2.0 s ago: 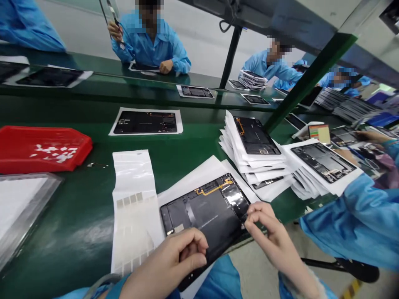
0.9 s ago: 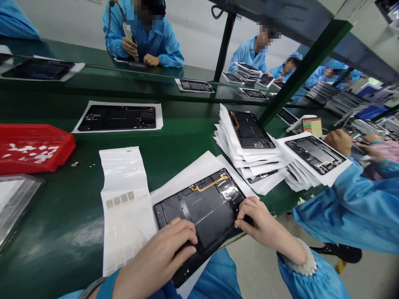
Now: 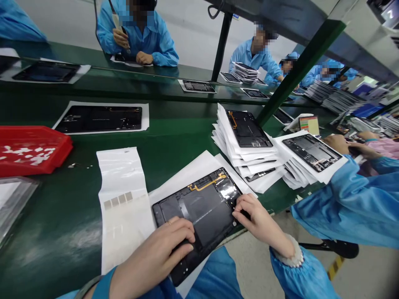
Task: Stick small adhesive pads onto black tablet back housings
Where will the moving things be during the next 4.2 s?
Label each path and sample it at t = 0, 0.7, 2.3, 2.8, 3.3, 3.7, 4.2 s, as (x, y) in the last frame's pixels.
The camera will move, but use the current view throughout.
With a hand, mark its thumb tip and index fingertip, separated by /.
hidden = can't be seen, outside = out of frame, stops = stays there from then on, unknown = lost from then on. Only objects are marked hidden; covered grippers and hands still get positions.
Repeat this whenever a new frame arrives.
black tablet back housing: (198, 220) (200, 219) hidden (158, 114) (122, 112) stops
white protective paper sheet: (196, 216) (197, 214) hidden (155, 114) (122, 111) stops
white backing strip of adhesive pads: (123, 209) (123, 209) (120, 216) (107, 218) (86, 237) (87, 244) (110, 231)
left hand: (191, 243)/(193, 249) (189, 246)/(194, 252) (61, 177)/(64, 168) (68, 176)/(85, 167) (3, 212)/(20, 195) (32, 227)/(48, 205) (98, 216)/(109, 202)
right hand: (235, 212)/(236, 218) (246, 195)/(244, 198) unknown

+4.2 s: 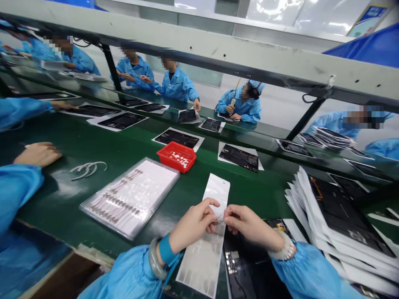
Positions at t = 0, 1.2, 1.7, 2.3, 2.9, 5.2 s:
black tablet back housing: (256, 266) (290, 256) (272, 259) (269, 258) (272, 262) (244, 153)
black tablet back housing: hidden (360, 191) (360, 191) (360, 191) (360, 191) (294, 154)
white protective paper sheet: (259, 262) (281, 266) (267, 270) (265, 269) (269, 270) (244, 153)
white protective paper sheet: hidden (371, 197) (371, 197) (371, 197) (371, 197) (298, 162)
white backing strip of adhesive pads: (207, 231) (206, 213) stops
left hand: (213, 216)/(218, 210) (269, 283)/(276, 282) (249, 258)/(252, 255) (251, 263)/(254, 272) (247, 269)/(250, 280) unknown
right hand: (222, 219)/(227, 223) (301, 276)/(296, 286) (301, 285)/(299, 293) (303, 287)/(302, 282) (324, 271)/(324, 279) (282, 155)/(286, 153)

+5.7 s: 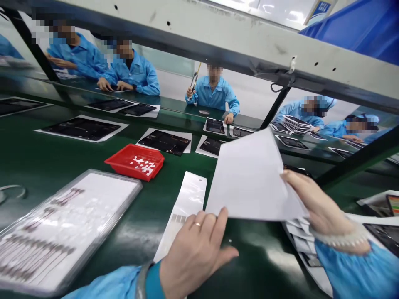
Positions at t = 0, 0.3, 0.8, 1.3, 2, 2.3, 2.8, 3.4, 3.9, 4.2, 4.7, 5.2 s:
black tablet back housing: (273, 183) (289, 262) (249, 293) (251, 294) (242, 283) (239, 283) (236, 283) (238, 288) (238, 288) (238, 288) (246, 292) (245, 292)
white protective paper sheet: (252, 179) (267, 223) (247, 290) (254, 298) (246, 289) (243, 288) (239, 288) (243, 294) stops
white backing strip of adhesive pads: (183, 216) (183, 216) (183, 216) (183, 216) (183, 216) (183, 216) (183, 216) (182, 233) (177, 237) (177, 237) (173, 234) (173, 234)
small gray adhesive pad: hidden hidden hidden hidden hidden hidden hidden hidden hidden (200, 231) (207, 293) (204, 295)
left hand: (232, 241)/(224, 213) (235, 277)/(233, 273) (213, 295)/(206, 296) (235, 292)/(228, 257) outside outside outside (186, 228)/(191, 221) (183, 226)/(179, 229) (182, 235)/(186, 218) outside outside

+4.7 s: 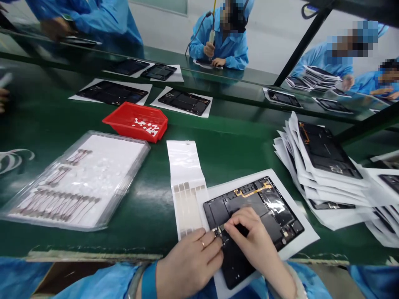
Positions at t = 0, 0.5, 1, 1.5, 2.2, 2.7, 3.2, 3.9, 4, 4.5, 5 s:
left hand: (219, 252)/(219, 251) (216, 248)/(216, 241) (217, 248)/(216, 240) (216, 249)/(222, 229) (219, 250)/(219, 232) (223, 248)/(223, 232) (221, 247)/(217, 222) (221, 241)/(223, 231) (221, 240)/(223, 231) (217, 238)/(223, 230) (216, 241)/(222, 226)
right hand: (227, 223)/(228, 230) (225, 223)/(226, 233) (225, 224)/(226, 234) (227, 224)/(226, 231) (246, 211)/(244, 208) (246, 210)/(243, 210) (246, 210)/(243, 210) (245, 210)/(243, 211) (245, 210)/(243, 211) (246, 210)/(244, 211) (286, 195)/(288, 190)

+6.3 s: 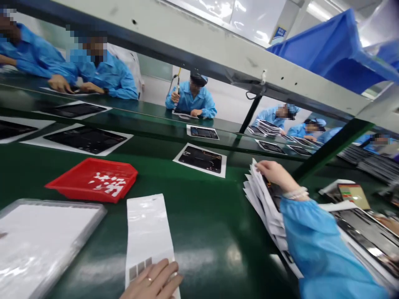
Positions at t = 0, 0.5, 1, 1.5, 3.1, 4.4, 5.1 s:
black tablet back housing: hidden (280, 188) (282, 186) (282, 189) (228, 271) stops
white protective paper sheet: (283, 194) (283, 194) (283, 194) (286, 195) (220, 288) stops
white backing strip of adhesive pads: hidden (154, 239) (158, 245) (158, 245) (145, 273) (150, 262) (152, 253)
right hand: (259, 164)/(258, 166) (299, 197)/(301, 196) stops

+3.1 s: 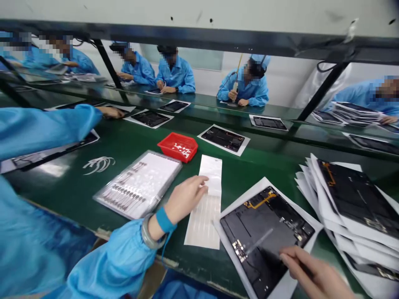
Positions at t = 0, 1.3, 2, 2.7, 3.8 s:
left hand: (208, 192)/(211, 182) (206, 194)/(207, 186) (229, 251)/(236, 247) (227, 250)/(236, 246) (239, 263)/(242, 242)

